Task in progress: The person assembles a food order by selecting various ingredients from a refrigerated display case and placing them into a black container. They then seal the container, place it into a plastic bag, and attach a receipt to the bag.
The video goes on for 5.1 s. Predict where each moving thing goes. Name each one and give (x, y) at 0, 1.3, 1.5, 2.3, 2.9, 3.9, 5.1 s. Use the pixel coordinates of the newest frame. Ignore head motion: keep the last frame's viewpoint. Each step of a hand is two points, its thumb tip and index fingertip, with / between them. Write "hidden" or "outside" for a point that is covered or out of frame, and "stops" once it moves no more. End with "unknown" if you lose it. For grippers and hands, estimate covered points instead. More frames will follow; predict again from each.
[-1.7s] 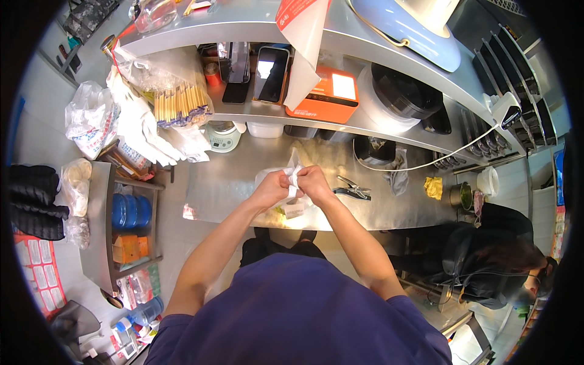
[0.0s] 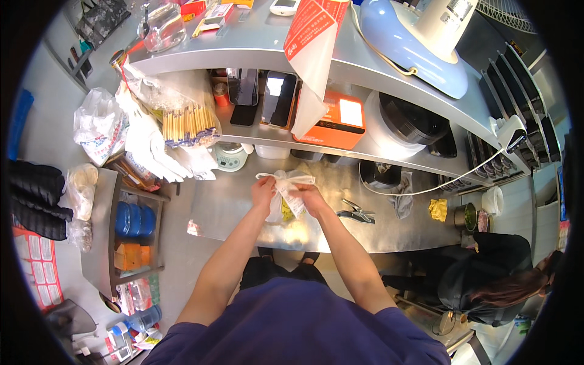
white plastic takeaway bag: (286, 195) (273, 211) (273, 211) (287, 199) (281, 197) (282, 198) outside
red seal sticker: hidden hidden hidden (269, 157) (280, 187) (276, 183) outside
roll of red stickers: (312, 26) (324, 29) (317, 27) (312, 33) (312, 33) (312, 33) hidden
left hand: (277, 179)/(271, 176) (318, 12)/outside (294, 16)/(307, 3) (284, 181)/(282, 175) (273, 165)/(274, 158) (248, 198)/(245, 192) outside
right hand: (291, 194)/(290, 192) (353, 23)/(344, 15) (318, 134)/(319, 125) (286, 163)/(286, 163) (279, 186)/(286, 182) (299, 177)/(303, 174) outside

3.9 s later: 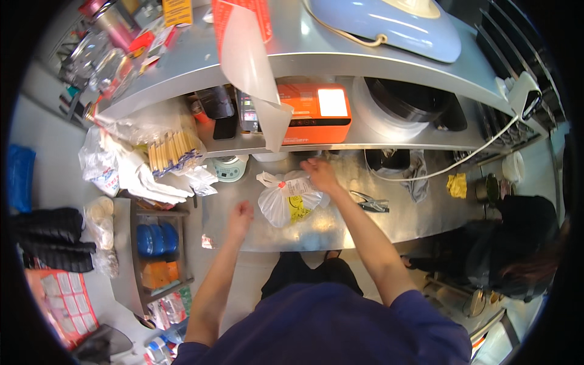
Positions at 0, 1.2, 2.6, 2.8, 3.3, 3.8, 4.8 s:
white plastic takeaway bag: (290, 199) outside hidden hidden hidden hidden hidden
red seal sticker: (281, 184) outside hidden hidden hidden hidden hidden
left hand: (254, 204)/(252, 199) outside unknown
right hand: (304, 174)/(308, 171) outside unknown

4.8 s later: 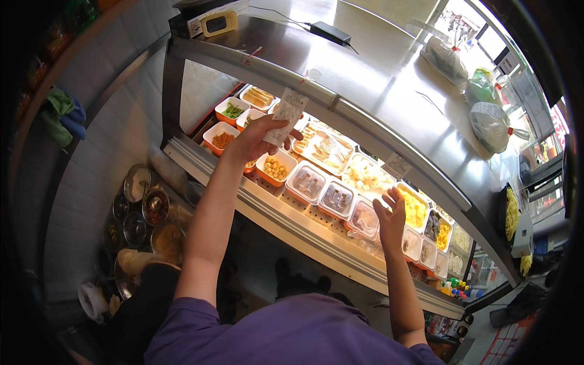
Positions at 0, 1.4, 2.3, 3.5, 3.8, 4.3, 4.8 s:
paper order receipt: (395, 168) (332, 176) (333, 140) hidden hidden hidden hidden
left hand: (285, 120)/(294, 120) (333, 177)/(345, 174) (305, 178)/(321, 181) outside outside unknown
right hand: (375, 202)/(390, 189) (331, 206)/(324, 212) (324, 247)/(324, 243) unknown

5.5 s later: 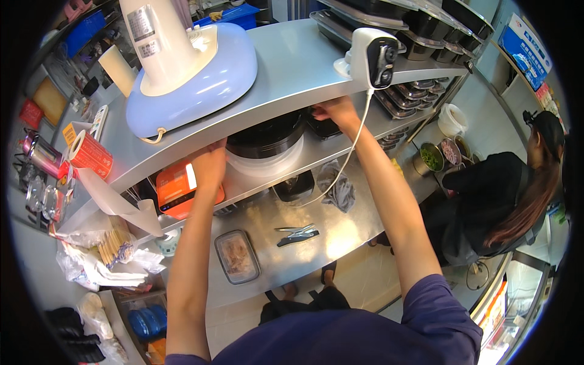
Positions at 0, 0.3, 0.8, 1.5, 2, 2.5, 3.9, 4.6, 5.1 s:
round black bowl: (266, 130) (258, 131) (257, 130) (309, 118) (420, 160) (405, 216) (405, 183) stops
yellow cloth: (397, 168) (397, 168) (397, 168) (397, 168) (398, 167) (398, 166) (349, 173) stops
empty black rectangular container: (294, 187) (294, 187) (294, 187) (294, 187) (294, 187) (294, 187) (305, 186) (344, 176) (295, 261)
left hand: (221, 139)/(219, 140) (211, 130)/(211, 134) (199, 122)/(202, 123) (214, 129)/(222, 131) (304, 210)/(305, 209) (391, 185)/(395, 180) (290, 180)/(285, 178) (284, 178)/(279, 174) (230, 277)/(218, 275)
right hand: (316, 99)/(316, 101) (292, 86)/(291, 83) (298, 71)/(294, 68) (355, 87)/(352, 83) (428, 195)/(427, 200) (405, 247)/(406, 252) (317, 175)/(320, 170) (363, 181)/(366, 182) (324, 260)/(328, 259)

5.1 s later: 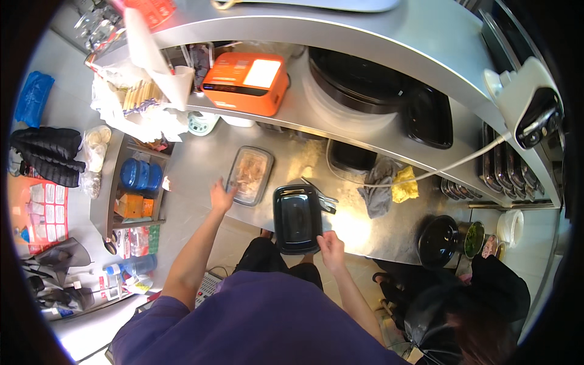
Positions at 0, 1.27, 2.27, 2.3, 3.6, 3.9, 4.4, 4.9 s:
clear-lidded container of meat: (250, 175) (202, 195) (205, 199) (204, 198) (199, 198) (193, 188) (196, 193) (194, 194)
empty black rectangular container: (297, 218) (235, 183) stops
left hand: (234, 187)/(225, 178) (193, 177)/(211, 179) (203, 176)/(219, 181) stops
right hand: (321, 238)/(325, 241) (187, 165)/(188, 155) (189, 173)/(187, 164) (189, 173)/(187, 162) (187, 170)/(182, 161) (191, 165)/(193, 153) (191, 169)/(185, 158) (194, 170)/(186, 159)

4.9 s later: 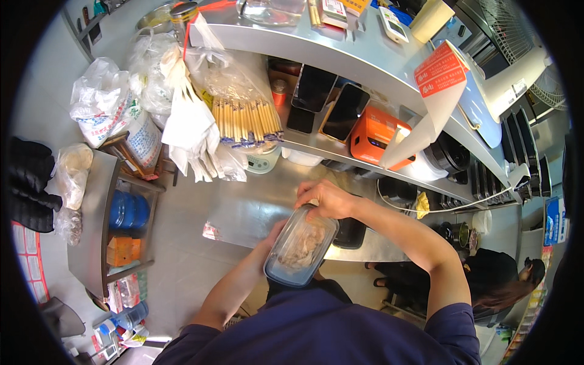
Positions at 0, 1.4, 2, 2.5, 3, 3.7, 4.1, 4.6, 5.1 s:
clear-lidded container of meat: (301, 245) (289, 229) (280, 223) (286, 225) (286, 232) (297, 240) (294, 241) (293, 204) (298, 229)
right hand: (310, 220)/(298, 208) (303, 205)/(309, 194) (298, 201)/(312, 204) (296, 198)/(289, 182) (287, 205)/(280, 191) (299, 213)/(287, 200) (301, 211)/(291, 196) (321, 213)/(321, 214) (292, 207)/(283, 190)

